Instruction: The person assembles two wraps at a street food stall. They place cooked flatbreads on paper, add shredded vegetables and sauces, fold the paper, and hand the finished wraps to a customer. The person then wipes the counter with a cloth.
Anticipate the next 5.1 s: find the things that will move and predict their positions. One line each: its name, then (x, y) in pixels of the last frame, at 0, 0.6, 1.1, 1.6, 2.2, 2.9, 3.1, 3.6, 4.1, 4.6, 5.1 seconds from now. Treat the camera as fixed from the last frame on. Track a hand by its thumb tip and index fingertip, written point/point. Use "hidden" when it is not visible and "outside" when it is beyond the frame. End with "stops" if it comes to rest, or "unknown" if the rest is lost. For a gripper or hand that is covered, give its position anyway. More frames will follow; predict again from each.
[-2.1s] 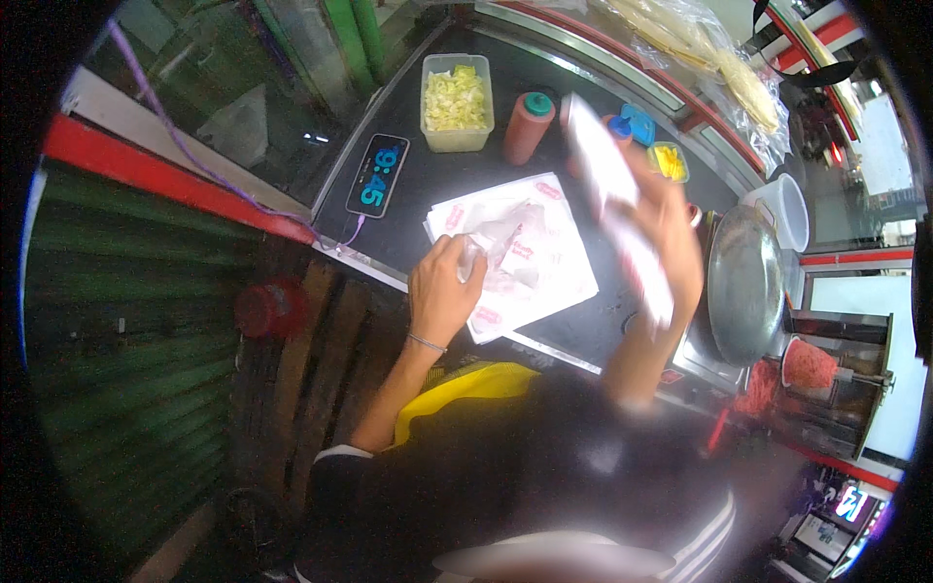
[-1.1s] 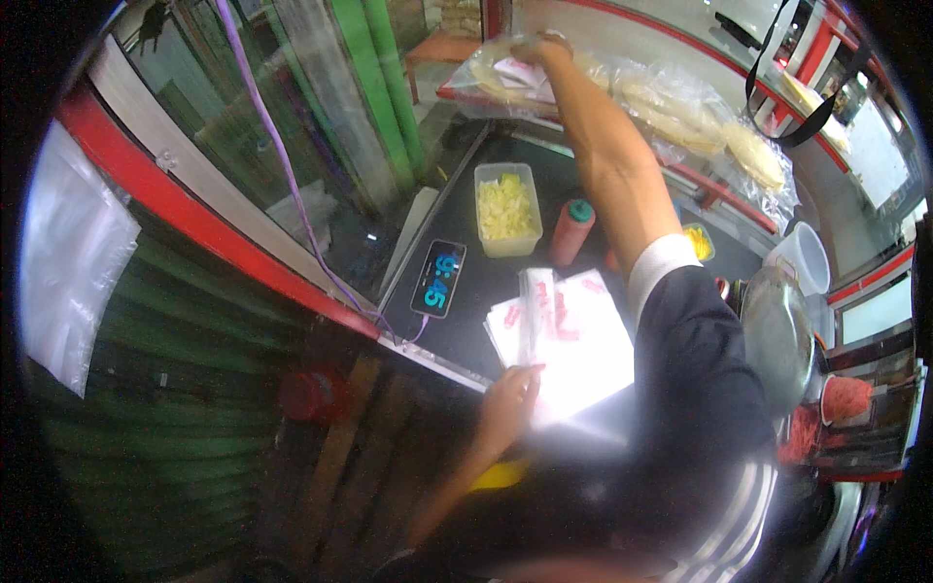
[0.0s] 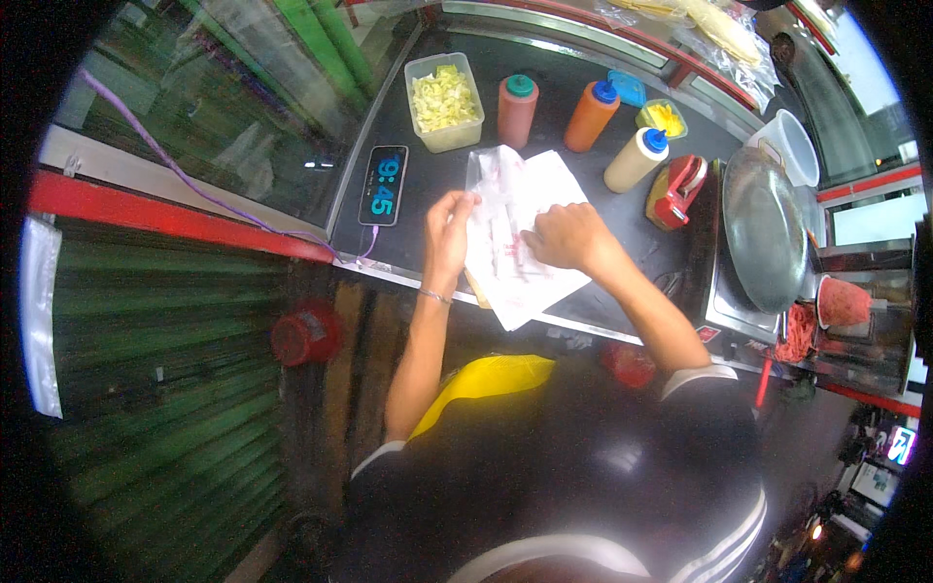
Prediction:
clear plastic bag: (496, 211) (583, 249) (733, 536) outside outside outside outside outside hidden hidden hidden
wrap in white and red paper: (493, 226) hidden hidden outside outside outside outside outside hidden hidden hidden
wrap in white and red paper: (518, 211) hidden hidden outside outside outside outside outside hidden hidden hidden
left hand: (472, 193)/(481, 200) (586, 276)/(609, 235) (727, 528)/(755, 532) (715, 576)/(728, 576) (673, 578)/(664, 575) outside outside outside (670, 575)/(666, 571) (712, 518)/(708, 515) (802, 500)/(805, 490)
right hand: (524, 232)/(549, 237) (607, 268)/(612, 235) (713, 549)/(732, 536) outside outside outside outside outside outside (673, 468)/(670, 466) (569, 444)/(564, 435)

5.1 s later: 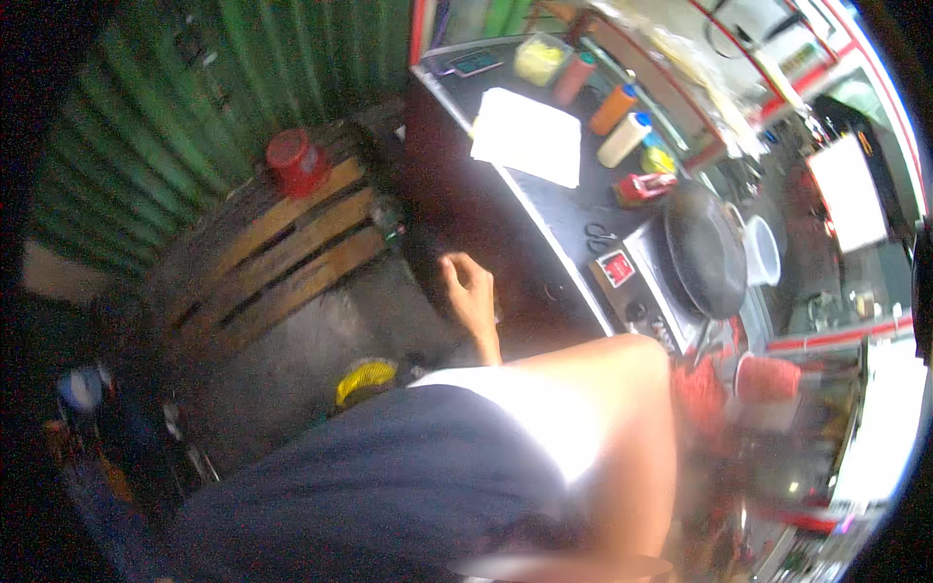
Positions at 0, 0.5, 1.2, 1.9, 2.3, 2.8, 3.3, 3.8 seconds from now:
stack of wrapping papers: (528, 137) (528, 137) (524, 153) (527, 166) (529, 143) (565, 63) (663, 35) (650, 29)
left hand: (691, 559)/(695, 552) (737, 473)/(741, 473) (516, 105)/(518, 94) (515, 149)/(511, 140) (522, 124)/(520, 122) (558, 47)/(559, 48) (655, 34)/(650, 23) (622, 37)/(628, 34)
right hand: (447, 262)/(446, 261) (457, 228)/(451, 223) (507, 193)/(519, 201) (521, 178)/(517, 182) (525, 163)/(517, 171) (527, 130)/(519, 131) (589, 204)/(587, 203) (690, 505)/(686, 517)

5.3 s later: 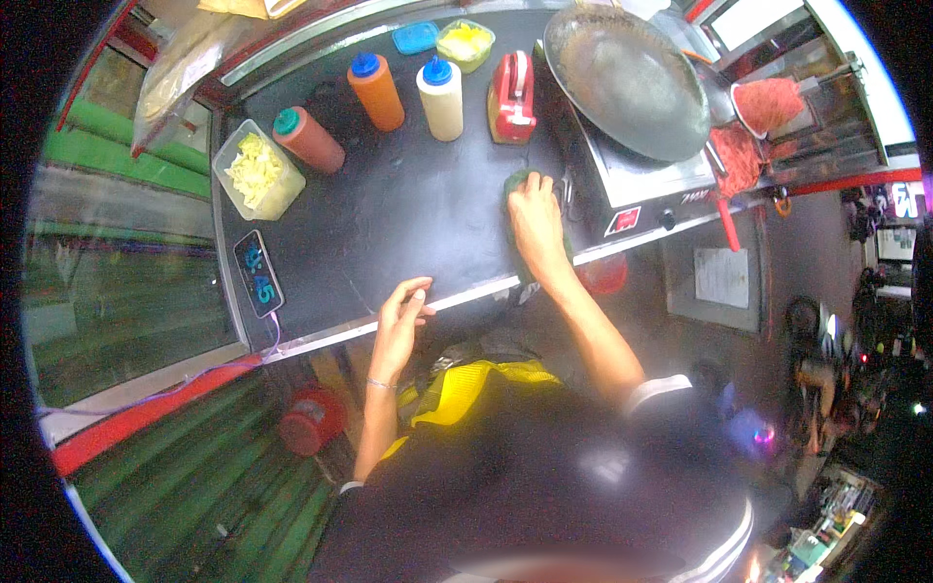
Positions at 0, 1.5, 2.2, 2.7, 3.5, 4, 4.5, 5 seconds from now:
green cloth: (518, 197) (488, 200) (492, 190) (584, 353) (787, 198) stops
metal tongs: (717, 150) (717, 150) (717, 150) (717, 150) (717, 150) (717, 150) (721, 127) (726, 116)
left hand: (425, 291)/(431, 279) (399, 281)/(413, 281) (369, 293)/(382, 291) (405, 274)/(411, 276) (500, 241)/(500, 244) (488, 243)/(490, 247) (473, 249)/(476, 249) (490, 239)/(494, 242)
right hand: (525, 215)/(522, 200) (523, 189)/(518, 168) (516, 205)/(501, 184) (606, 361)/(592, 340) (779, 194)/(778, 193) (769, 196)/(769, 196) (714, 150)/(716, 148) (714, 151)/(717, 137)

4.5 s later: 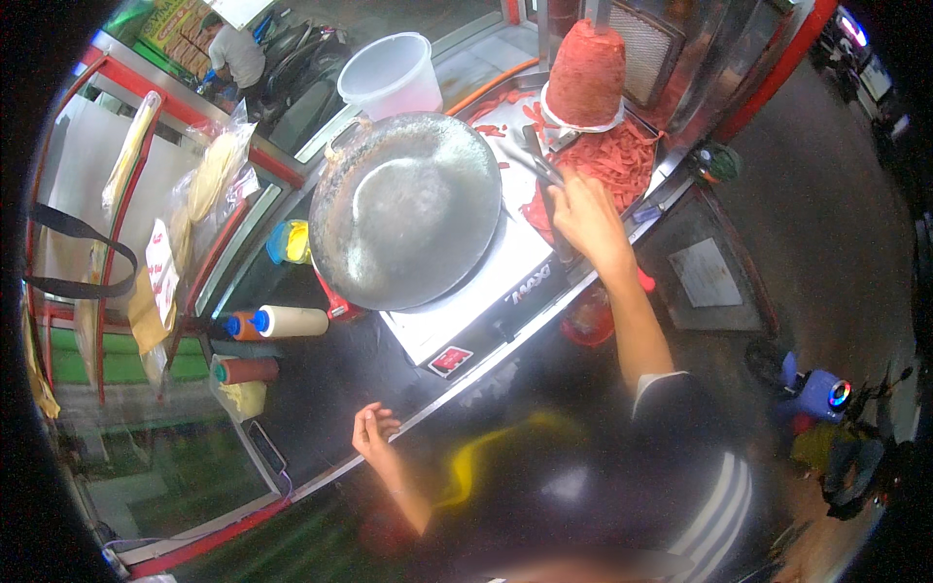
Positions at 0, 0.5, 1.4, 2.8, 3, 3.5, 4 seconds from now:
metal tongs: (536, 165) (531, 151) (563, 135) (508, 121) (522, 110) (502, 130) (516, 171)
left hand: (371, 409)/(380, 404) (373, 402)/(384, 398) (375, 396)/(388, 390) (376, 375)/(385, 373) (369, 368)/(380, 365) (296, 399)/(295, 394) (326, 403)/(327, 397)
right hand: (557, 190)/(567, 180) (554, 195)/(557, 168) (569, 147)/(569, 147) (526, 149)/(522, 122) (529, 143)/(527, 121) (520, 158)/(514, 149) (535, 208)/(539, 178)

